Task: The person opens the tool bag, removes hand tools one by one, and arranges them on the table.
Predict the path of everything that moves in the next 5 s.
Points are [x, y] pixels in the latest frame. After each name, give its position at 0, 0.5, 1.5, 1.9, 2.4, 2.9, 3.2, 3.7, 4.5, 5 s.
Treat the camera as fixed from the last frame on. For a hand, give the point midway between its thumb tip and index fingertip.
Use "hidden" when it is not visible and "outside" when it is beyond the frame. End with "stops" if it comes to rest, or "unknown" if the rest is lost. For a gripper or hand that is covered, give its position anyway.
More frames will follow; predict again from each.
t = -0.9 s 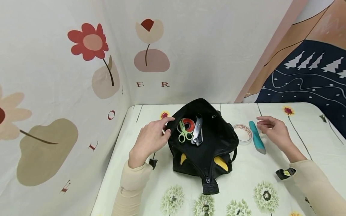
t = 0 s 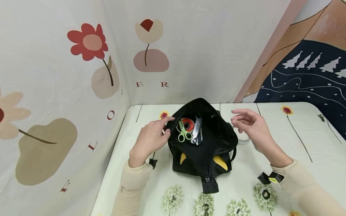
right hand: [228, 117] [204, 122] [190, 129] [191, 125] [188, 129] [183, 132] [181, 135] [182, 136] [185, 135] [188, 131]

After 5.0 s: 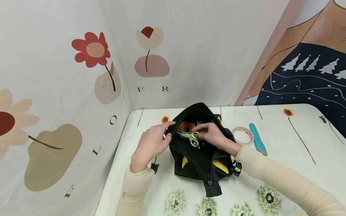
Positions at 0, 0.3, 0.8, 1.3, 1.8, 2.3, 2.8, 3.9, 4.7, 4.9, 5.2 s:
light green scissors: [189, 137] [191, 136] [195, 136] [200, 134] [208, 135] [219, 131] [237, 127] [269, 133] [271, 136] [269, 137] [268, 137]
right hand: [189, 134] [190, 132] [191, 124] [199, 116] [204, 113] [211, 108] [227, 103] [259, 117] [260, 122] [258, 123] [257, 123]

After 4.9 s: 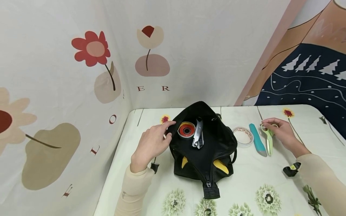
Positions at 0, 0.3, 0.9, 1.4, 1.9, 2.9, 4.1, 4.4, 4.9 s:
right hand: [258, 123] [257, 124] [256, 123] [260, 121] [259, 117] [222, 114] [188, 128] stops

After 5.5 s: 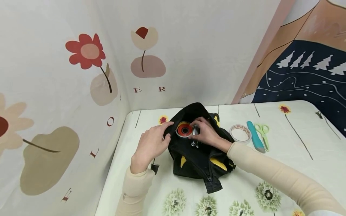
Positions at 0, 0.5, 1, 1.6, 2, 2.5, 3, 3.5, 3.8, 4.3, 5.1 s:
silver box cutter with black end: [195, 133] [196, 133] [197, 132] [199, 130] [200, 129] [201, 127] [201, 125] [210, 123] [216, 124] [227, 123] [252, 121]
right hand: [186, 132] [186, 135] [189, 135] [191, 132] [193, 130] [193, 129] [193, 128] [203, 126] [208, 126] [219, 125] [247, 121]

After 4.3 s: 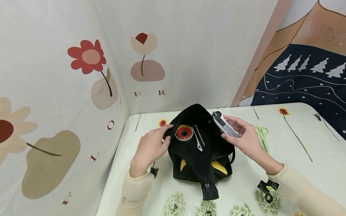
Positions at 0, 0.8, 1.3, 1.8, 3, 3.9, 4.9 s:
silver box cutter with black end: [225, 125] [250, 123] [262, 125] [270, 126] [275, 132] [276, 133] [277, 137]
right hand: [218, 127] [245, 123] [258, 125] [266, 127] [273, 134] stops

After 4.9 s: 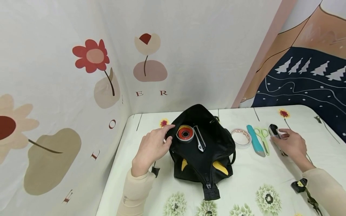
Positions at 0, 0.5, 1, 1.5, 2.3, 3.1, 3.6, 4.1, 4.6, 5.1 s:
right hand: [275, 136] [268, 125] [246, 118] [222, 118] [190, 121] [185, 135] [186, 138] stops

